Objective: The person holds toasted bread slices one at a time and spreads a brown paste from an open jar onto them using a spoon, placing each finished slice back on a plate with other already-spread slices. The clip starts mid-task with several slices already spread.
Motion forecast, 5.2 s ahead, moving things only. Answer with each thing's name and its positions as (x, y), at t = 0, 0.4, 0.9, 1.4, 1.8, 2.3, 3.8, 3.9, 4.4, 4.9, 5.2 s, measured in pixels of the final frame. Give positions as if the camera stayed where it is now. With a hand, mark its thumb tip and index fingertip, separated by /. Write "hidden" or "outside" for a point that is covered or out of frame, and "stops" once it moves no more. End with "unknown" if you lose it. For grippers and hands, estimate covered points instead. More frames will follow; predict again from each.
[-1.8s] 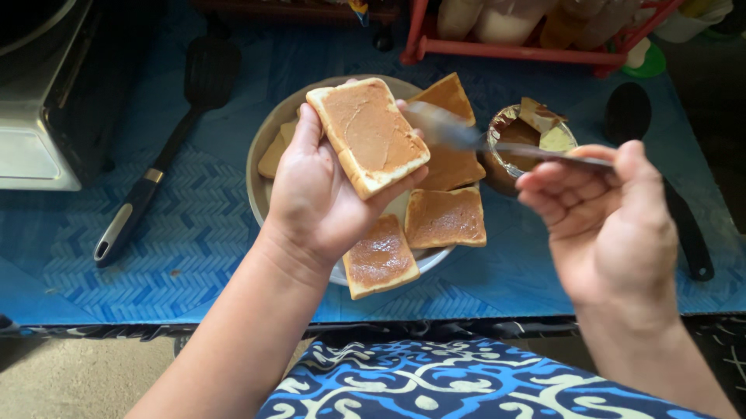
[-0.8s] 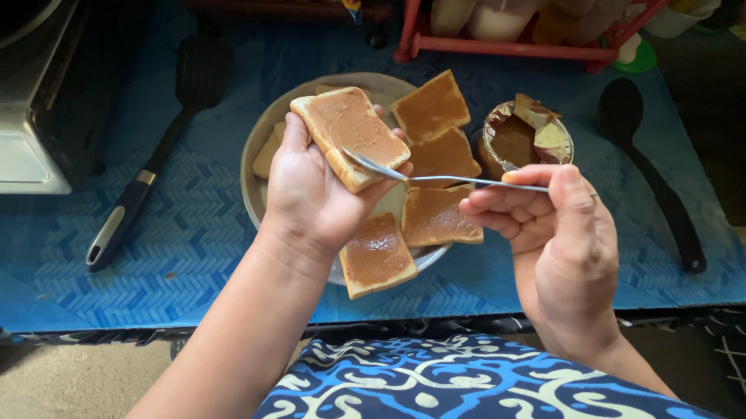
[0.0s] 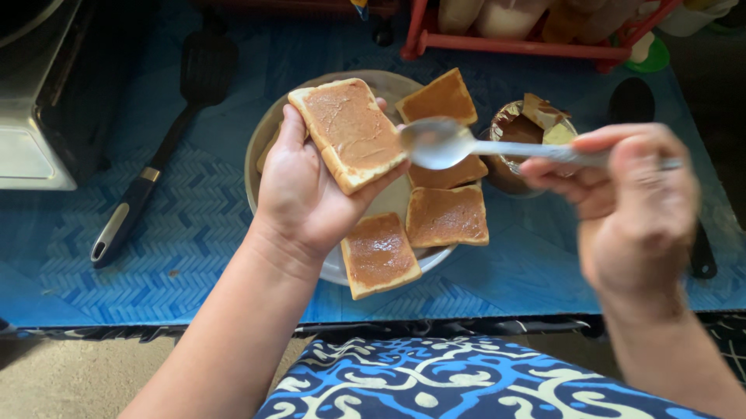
metal spoon: (525, 150) (548, 132) (537, 119) (592, 139) (617, 128) (628, 124) (590, 144) (593, 143) (620, 105) (539, 140) (578, 102)
toast slice fully coated with brown paste: (349, 133) (365, 138) (400, 156) (366, 144) (360, 143) (358, 145) (357, 143) (356, 142) (409, 141) (417, 145) (397, 135)
left hand: (289, 103)/(359, 85) (303, 109)/(376, 94) (344, 108)/(423, 114) (306, 104)/(387, 108) (301, 106)/(372, 103) (299, 112)/(369, 106) (297, 110)/(367, 105) (296, 111)/(366, 105) (347, 108)/(420, 108) (351, 111)/(421, 110) (335, 102)/(411, 94)
right hand: (632, 131)/(577, 150) (660, 113)/(603, 133) (681, 108)/(634, 126) (646, 112)/(626, 130) (715, 93)/(667, 116) outside/(689, 129) (647, 126)/(627, 134) (652, 128)/(629, 138) (724, 111)/(681, 134) (600, 136)/(583, 157) outside/(660, 140)

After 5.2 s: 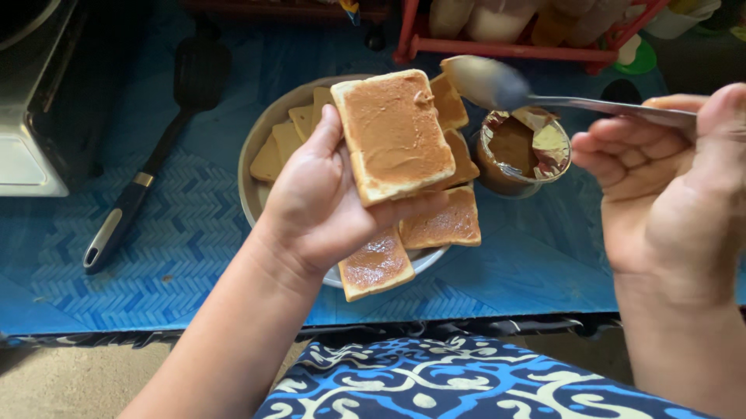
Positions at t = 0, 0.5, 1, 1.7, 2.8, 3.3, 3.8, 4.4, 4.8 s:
metal spoon: (571, 102) (534, 115) (505, 152) (484, 193) (536, 145) (518, 152) (498, 133) (556, 65) (570, 81)
toast slice fully coated with brown paste: (393, 135) (397, 144) (389, 143) (368, 135) (371, 137) (362, 137) (381, 141) (415, 162) (409, 171)
left hand: (332, 102)/(407, 94) (340, 113)/(415, 106) (331, 116)/(402, 108) (313, 111)/(380, 93) (313, 113)/(387, 97) (307, 116)/(379, 102) (326, 113)/(396, 102) (367, 122)/(447, 124) (364, 133)/(434, 135)
right hand: (735, 115)/(651, 140) (688, 105)/(610, 135) (648, 140)/(577, 166) (625, 172)/(563, 191) (652, 130)/(602, 145) (657, 132)/(603, 153) (620, 108)/(573, 130) (700, 53)/(637, 76) (705, 74)/(647, 94)

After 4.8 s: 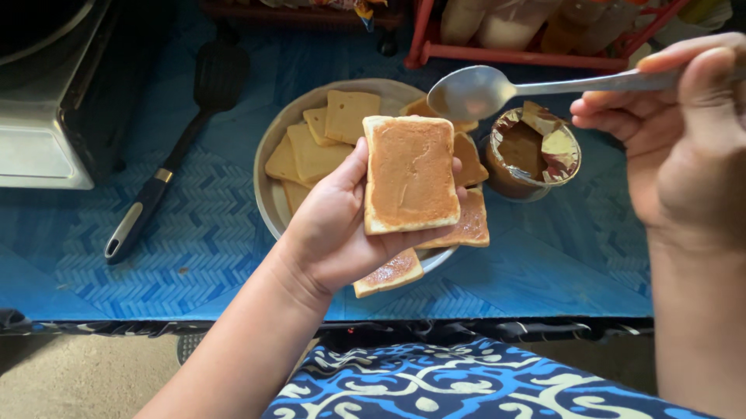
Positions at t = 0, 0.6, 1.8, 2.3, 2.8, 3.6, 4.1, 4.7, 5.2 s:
metal spoon: (571, 85) (523, 111) (609, 93) (606, 109) (625, 118) (648, 129) (642, 127) (642, 119) (637, 128)
toast slice fully coated with brown paste: hidden hidden (276, 198) (286, 196) (299, 152) (383, 143) (364, 169) stops
plain bread slice: (282, 161) (282, 161) (282, 161) (282, 161) (282, 161) (282, 161) (282, 161) (282, 161) (300, 135)
left hand: (366, 136)/(436, 138) (331, 124)/(400, 120) (229, 171)/(293, 170) (250, 184)/(304, 172) (287, 138)/(333, 143) (361, 110)/(379, 132) (332, 113)/(346, 128) (271, 140)/(266, 137) (327, 151)/(292, 110)
right hand: (706, 78)/(649, 98) (663, 98)/(611, 121) (723, 129)/(685, 130) (715, 158)/(678, 154) (725, 175)/(691, 170) outside/(721, 184) outside/(716, 184) outside/(717, 172) outside/(708, 171)

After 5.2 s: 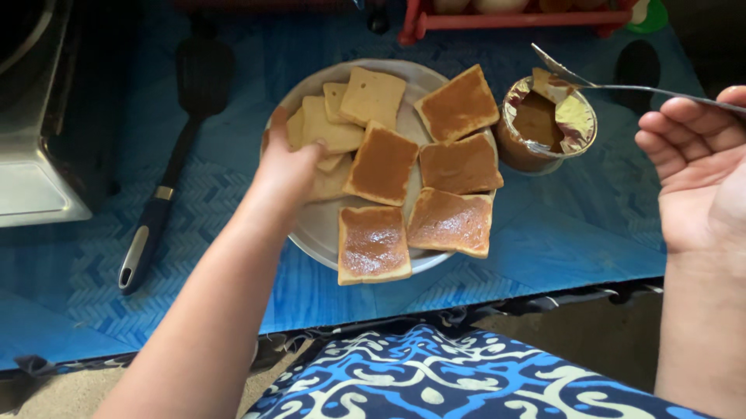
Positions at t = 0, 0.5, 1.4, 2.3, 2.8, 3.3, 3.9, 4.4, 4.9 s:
metal spoon: (635, 88) (630, 83) (642, 85) (635, 101) (584, 117) (581, 128) (548, 72) (505, 91) (563, 65)
bread slice with a small hole: (372, 98) (372, 98) (375, 92) (382, 65) (276, 49) (295, 80) (358, 124) (382, 134) (349, 125)
plain bread slice: (296, 128) (296, 121) (245, 133) stops
left hand: (323, 142)/(283, 102) (305, 123)/(278, 95) (363, 112)/(342, 72) (372, 59)/(353, 41) (251, 48)/(267, 44) (253, 70)/(295, 64) (311, 83)/(389, 78) (333, 84)/(417, 76) (301, 73)/(384, 47)
right hand: outside/(709, 125) (745, 128)/(707, 124) outside/(721, 130) (711, 107)/(677, 111) (628, 96)/(607, 104) (676, 112)/(634, 124) (657, 47)/(616, 84) (575, 72)/(555, 98) (620, 81)/(601, 102)

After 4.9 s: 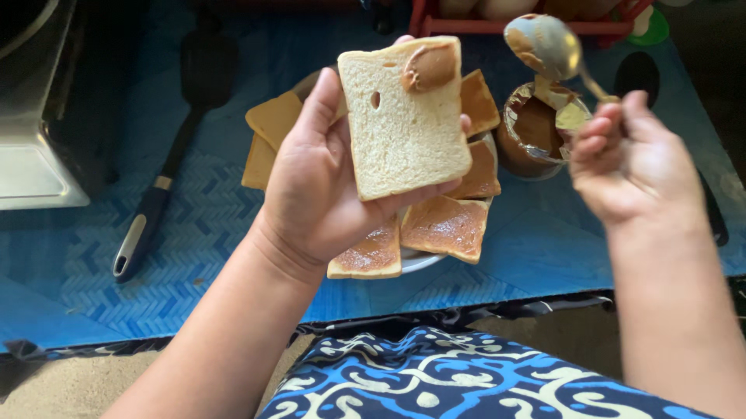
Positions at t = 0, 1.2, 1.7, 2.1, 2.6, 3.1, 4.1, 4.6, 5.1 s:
metal spoon: (580, 72) (539, 137) (515, 140) (498, 149) (531, 130) (532, 130) (494, 158) (523, 119) (505, 138)
bread slice with a small hole: (404, 118) (394, 134) (399, 141) (401, 141) (397, 138) (404, 138) (402, 144) (412, 150) (401, 141)
left hand: (328, 71)/(411, 48) (327, 89)/(416, 88) (336, 95)/(403, 70) (341, 100)/(401, 74) (334, 96)/(397, 68) (340, 95)/(399, 64) (349, 96)/(398, 73) (360, 96)/(417, 80) (339, 92)/(407, 84)
right hand: (638, 90)/(619, 110) (679, 143)/(596, 147) (651, 154)/(575, 162) (638, 159)/(559, 164) (672, 137)/(584, 145) (657, 133)/(578, 133) (640, 157)/(565, 166) (640, 124)/(573, 139) (613, 142)/(557, 152)

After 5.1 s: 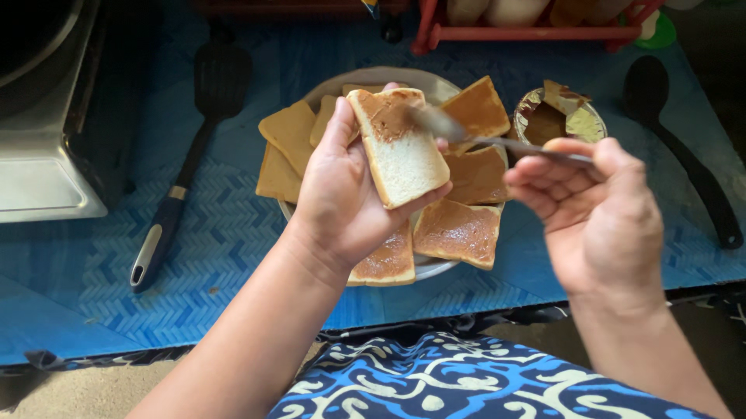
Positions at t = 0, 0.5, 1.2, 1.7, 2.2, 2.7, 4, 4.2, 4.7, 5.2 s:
metal spoon: (501, 142) (479, 146) (477, 152) (637, 120) (623, 136) (622, 144) (564, 91) (557, 88) (547, 87) (525, 105)
bread slice with a small hole: (399, 147) (401, 150) (376, 137) (321, 120) (321, 120) (324, 122) (392, 113) (390, 113) (380, 107) (389, 118)
left hand: (338, 100)/(403, 91) (344, 98)/(418, 101) (315, 96)/(392, 93) (255, 83)/(337, 73) (256, 85)/(335, 71) (258, 90)/(338, 75) (318, 77)/(406, 65) (318, 77)/(403, 63) (314, 71)/(390, 56) (326, 81)/(399, 71)
right hand: (608, 144)/(553, 154) (595, 135)/(541, 145) (584, 141)/(536, 156) (723, 112)/(679, 114) (682, 117)/(641, 131) (706, 139)/(662, 145) (713, 89)/(644, 120) (713, 83)/(639, 114) (683, 85)/(614, 110) (657, 88)/(594, 120)

